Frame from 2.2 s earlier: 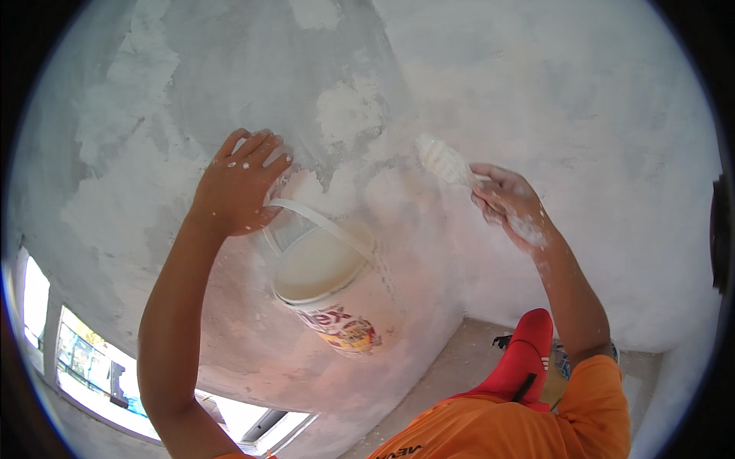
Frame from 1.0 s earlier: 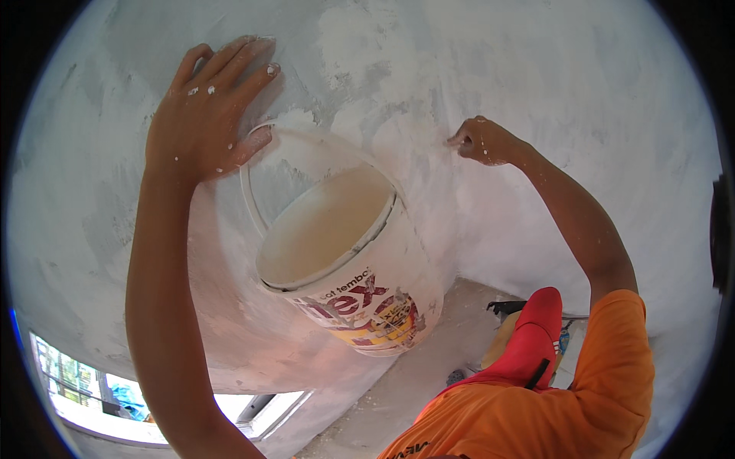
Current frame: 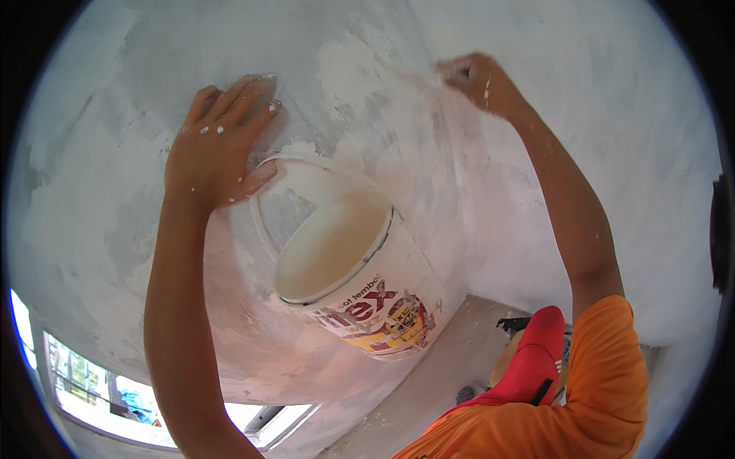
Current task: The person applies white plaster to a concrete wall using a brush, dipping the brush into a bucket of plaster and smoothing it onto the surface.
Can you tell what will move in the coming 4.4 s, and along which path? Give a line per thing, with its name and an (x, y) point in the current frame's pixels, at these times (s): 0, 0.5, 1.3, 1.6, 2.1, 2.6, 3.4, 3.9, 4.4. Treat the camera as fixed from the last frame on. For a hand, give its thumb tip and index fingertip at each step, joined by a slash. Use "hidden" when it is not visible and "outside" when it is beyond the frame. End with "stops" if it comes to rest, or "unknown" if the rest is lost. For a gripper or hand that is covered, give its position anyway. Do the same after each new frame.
white Avitex plaster bucket: (358, 278) (363, 276) (364, 277) (357, 281) (361, 280) (368, 278) (319, 335) (349, 297) (348, 303)
plaster-coated paintbrush: (423, 78) (448, 196) (424, 144) (412, 119) (445, 212) (411, 107) (407, 128) (407, 71) (405, 53)
left hand: (263, 163)/(270, 109) (278, 156)/(280, 103) (283, 151)/(283, 99) (276, 163)/(274, 110) (285, 153)/(281, 101) (289, 150)/(283, 96) (243, 217)/(251, 164) stops
right hand: (446, 79)/(441, 67) (472, 193)/(462, 188) (460, 254)/(450, 243) (439, 121)/(425, 114) (452, 213)/(438, 205) (430, 135)/(419, 110) (435, 132)/(419, 120) (416, 65)/(415, 53) (428, 54)/(422, 42)

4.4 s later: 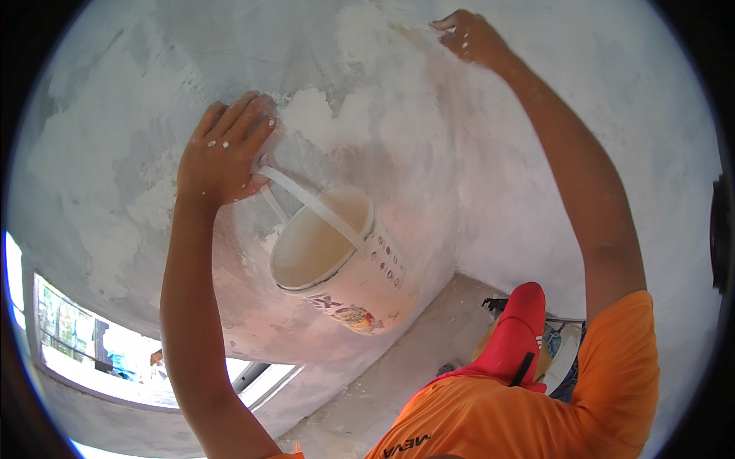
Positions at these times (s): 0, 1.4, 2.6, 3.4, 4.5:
white Avitex plaster bucket: (345, 262) (342, 256) (341, 264) (529, 346) (541, 354)
plaster-coated paintbrush: (423, 33) (409, 38) (392, 28) (571, 238) (588, 289)
left hand: (256, 174)/(265, 123) (267, 168)/(267, 124) (279, 164)/(273, 127) (514, 281)/(526, 247) (519, 326)/(521, 312)
right hand: (445, 37)/(440, 26) (434, 32)/(421, 21) (415, 56)/(423, 35) (576, 274)/(575, 248) (581, 324)/(595, 294)

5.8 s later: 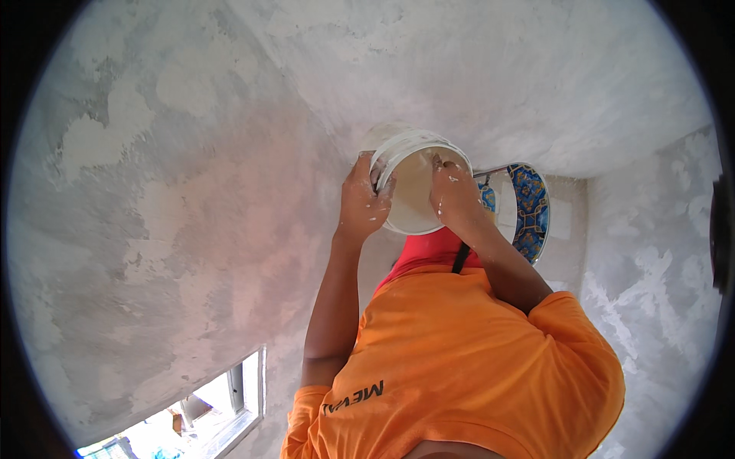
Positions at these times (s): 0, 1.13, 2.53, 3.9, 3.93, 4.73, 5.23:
white Avitex plaster bucket: (420, 184) (447, 179) (204, 180) (151, 290) (153, 293) (139, 297) (187, 279)
plaster-coated paintbrush: (435, 164) (421, 177) (377, 8) (131, 60) (136, 57) (143, 34) hidden
left hand: (391, 174)/(383, 157) (414, 163)/(411, 145) (99, 85)/(90, 31) (57, 195)/(39, 168) (59, 196)/(41, 170) (54, 189)/(36, 175) (70, 207)/(42, 164)
right hand: (438, 184)/(437, 162) (433, 199)/(429, 186) (435, 31)/(412, 23) (174, 35)/(172, 42) (176, 34)/(175, 41) (187, 22)/(188, 19) unknown

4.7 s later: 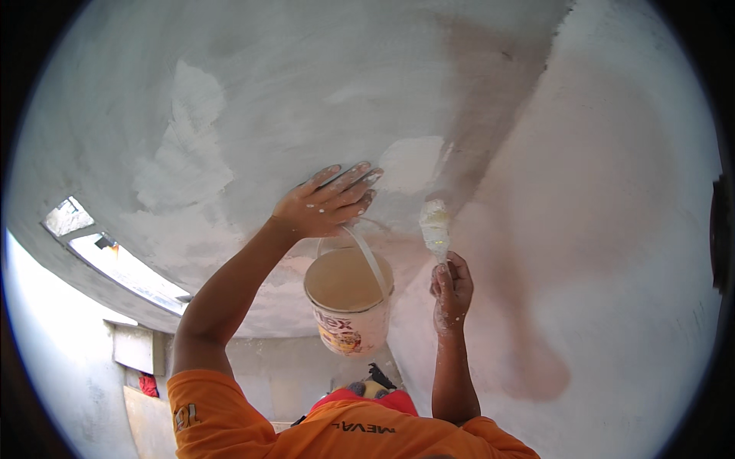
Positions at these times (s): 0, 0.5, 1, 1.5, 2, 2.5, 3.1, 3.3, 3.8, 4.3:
white Avitex plaster bucket: (348, 302) (349, 304) (364, 279) (406, 242) (370, 240) (375, 242) stops
plaster-coated paintbrush: (436, 233) (476, 221) (602, 84) outside outside (555, 55) (553, 28) (537, 119) (551, 58) (548, 73)
left hand: (361, 215)/(364, 196) (351, 218)/(368, 191) (375, 168)/(447, 105) (396, 58)/outside (357, 62)/outside (359, 66)/outside (355, 63)/outside (351, 58)/outside unknown
right hand: (441, 267)/(445, 254) (482, 260)/(484, 234) (613, 136)/(607, 108) (602, 28)/(604, 17) (595, 22)/(598, 11) (587, 72)/(581, 51) (557, 67)/(567, 57) (553, 113)/(557, 115) (546, 106)/(545, 95) (550, 117)/(549, 114)

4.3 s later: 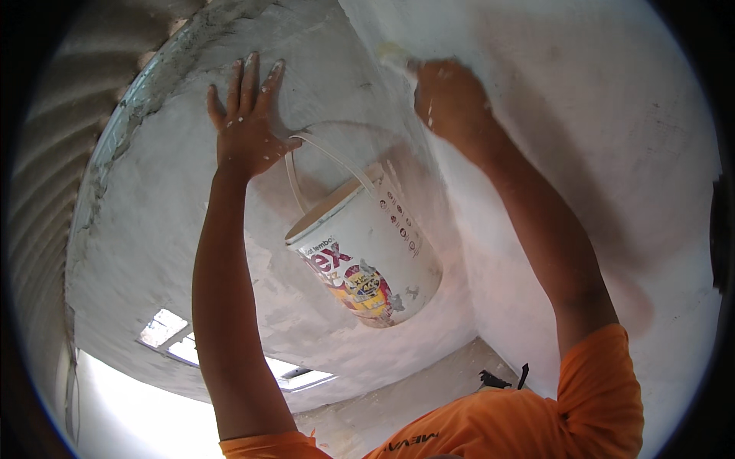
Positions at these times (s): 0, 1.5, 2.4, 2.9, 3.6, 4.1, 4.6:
white Avitex plaster bucket: (365, 248) (346, 245) (357, 246) (357, 253) (350, 258) (356, 259) (363, 257)
plaster-coated paintbrush: (400, 62) (438, 219) (439, 168) (453, 185) (450, 207) (459, 236) (438, 162)
left hand: (294, 139)/(284, 64) (309, 147)/(266, 101) (318, 146)/(289, 102) (315, 144)/(279, 102) (318, 152)/(285, 108) (321, 153)/(290, 108) (322, 148)/(296, 107)
right hand: (426, 89)/(427, 86) (454, 237)/(452, 224) (449, 195)/(453, 178) (463, 206)/(465, 211) (459, 213)/(470, 230) (460, 251)/(466, 247) (447, 187)/(452, 166)

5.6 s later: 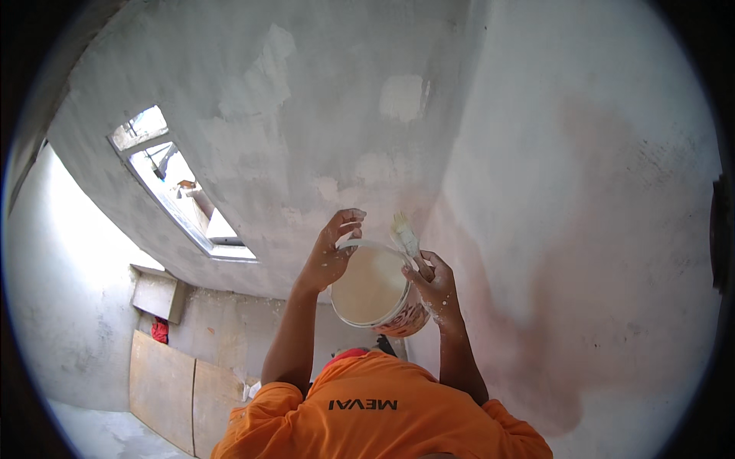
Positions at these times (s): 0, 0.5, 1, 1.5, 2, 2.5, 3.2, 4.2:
white Avitex plaster bucket: (379, 289) (383, 309) (381, 316) (374, 329) (371, 328) (373, 323) (374, 321) (388, 224)
plaster-coated paintbrush: (408, 241) (416, 266) (413, 273) (398, 292) (401, 321) (377, 329) (377, 323) (421, 225)
left hand: (364, 238)/(364, 216) (382, 277)/(386, 251) (360, 291)/(362, 284) (353, 320)/(355, 307) (345, 318)/(347, 308) (351, 312)/(354, 300) (353, 310)/(353, 296) (364, 209)/(364, 192)
right hand: (405, 266)/(412, 252) (411, 302)/(421, 278) (411, 307)/(415, 283) (400, 317)/(402, 299) (421, 328)/(422, 330) (382, 334)/(382, 331) (379, 327)/(379, 320) (450, 239)/(440, 250)

